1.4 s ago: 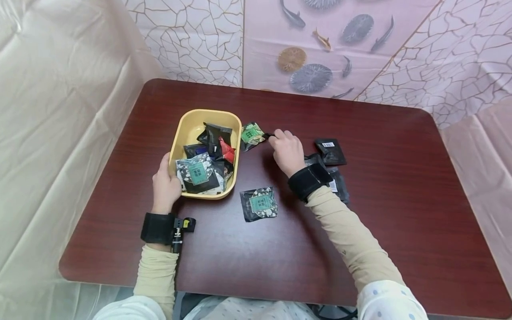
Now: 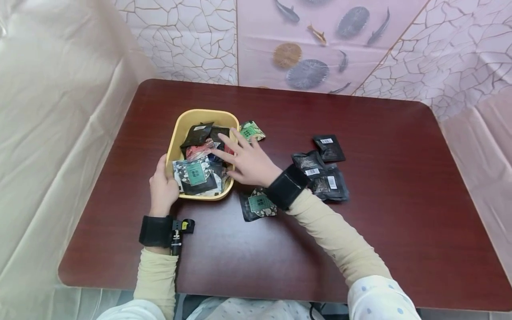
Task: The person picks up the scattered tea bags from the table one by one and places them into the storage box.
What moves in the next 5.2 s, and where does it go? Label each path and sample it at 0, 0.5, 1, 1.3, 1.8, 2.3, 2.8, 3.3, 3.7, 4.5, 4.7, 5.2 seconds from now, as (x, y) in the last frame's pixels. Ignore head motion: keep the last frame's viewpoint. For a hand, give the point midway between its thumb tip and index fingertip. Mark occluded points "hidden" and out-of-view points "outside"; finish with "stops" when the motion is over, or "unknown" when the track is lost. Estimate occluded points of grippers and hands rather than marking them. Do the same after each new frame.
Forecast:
black tea bag with barcode: (309, 165) (309, 165) (309, 165) (309, 165) (304, 165) (254, 160) (207, 156) (206, 168) stops
small black tea bag with barcode: (329, 148) (329, 148) (329, 148) (329, 148) (329, 148) (329, 148) (329, 148) (329, 148) (329, 148) (327, 148) (326, 148) (323, 138)
right hand: (226, 163) (287, 180) (313, 182) (303, 171) (305, 168) (291, 154) (219, 160) (212, 169) (273, 151) (326, 152) (329, 150) (332, 138)

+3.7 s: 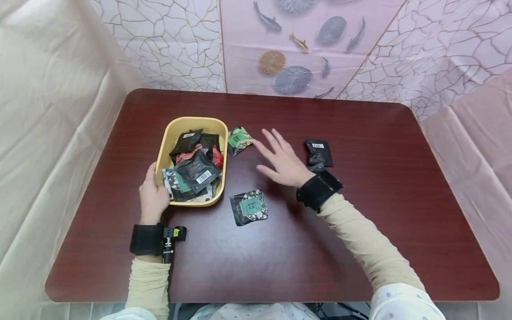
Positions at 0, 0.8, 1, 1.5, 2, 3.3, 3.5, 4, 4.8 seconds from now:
small black tea bag with barcode: (318, 152) (315, 150) (314, 150) (309, 141) (272, 138) (186, 150) stops
light green patterned tea bag: (240, 140) (240, 140) (240, 140) (240, 140) (240, 140) (240, 140) (234, 140) (233, 148) (237, 127)
right hand: (260, 154) (314, 154) (316, 152) (318, 141) (278, 136) (235, 123) (235, 138) (235, 149) (245, 127)

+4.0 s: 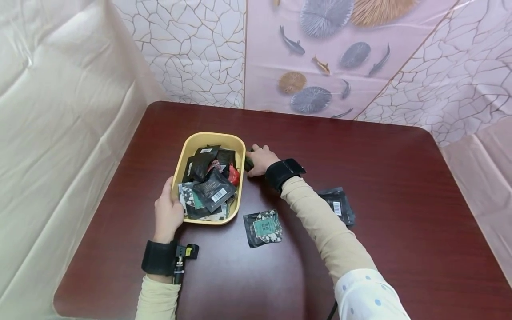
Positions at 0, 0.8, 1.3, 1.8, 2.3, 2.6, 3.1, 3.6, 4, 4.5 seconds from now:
light green patterned tea bag: (249, 163) (255, 142) (208, 149) stops
black floral tea bag with teal label: (263, 228) (263, 228) (263, 228) (263, 228) (263, 228) (263, 228) (256, 229) (255, 227) (262, 204) (223, 169)
right hand: (251, 164) (263, 144) (212, 153) (218, 154) (265, 188) (264, 228) (260, 241) (261, 228) (271, 207) (235, 175)

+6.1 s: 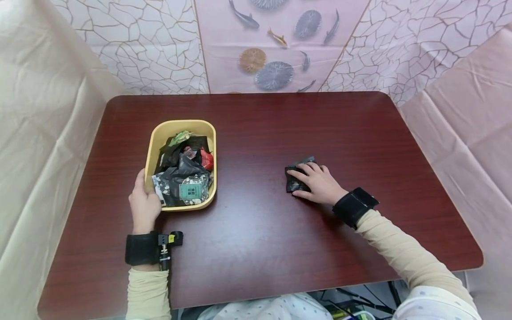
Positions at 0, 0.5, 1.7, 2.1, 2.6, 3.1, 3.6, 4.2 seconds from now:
black tea bag with barcode: (299, 177) (294, 172) (163, 167) (170, 184) stops
black tea bag with barcode: hidden (303, 186) (303, 186) (303, 186) (303, 186) (303, 186) (291, 190) hidden
right hand: (295, 182) (296, 174) (163, 163) (186, 163) (264, 175) (294, 185) (297, 188) (237, 143)

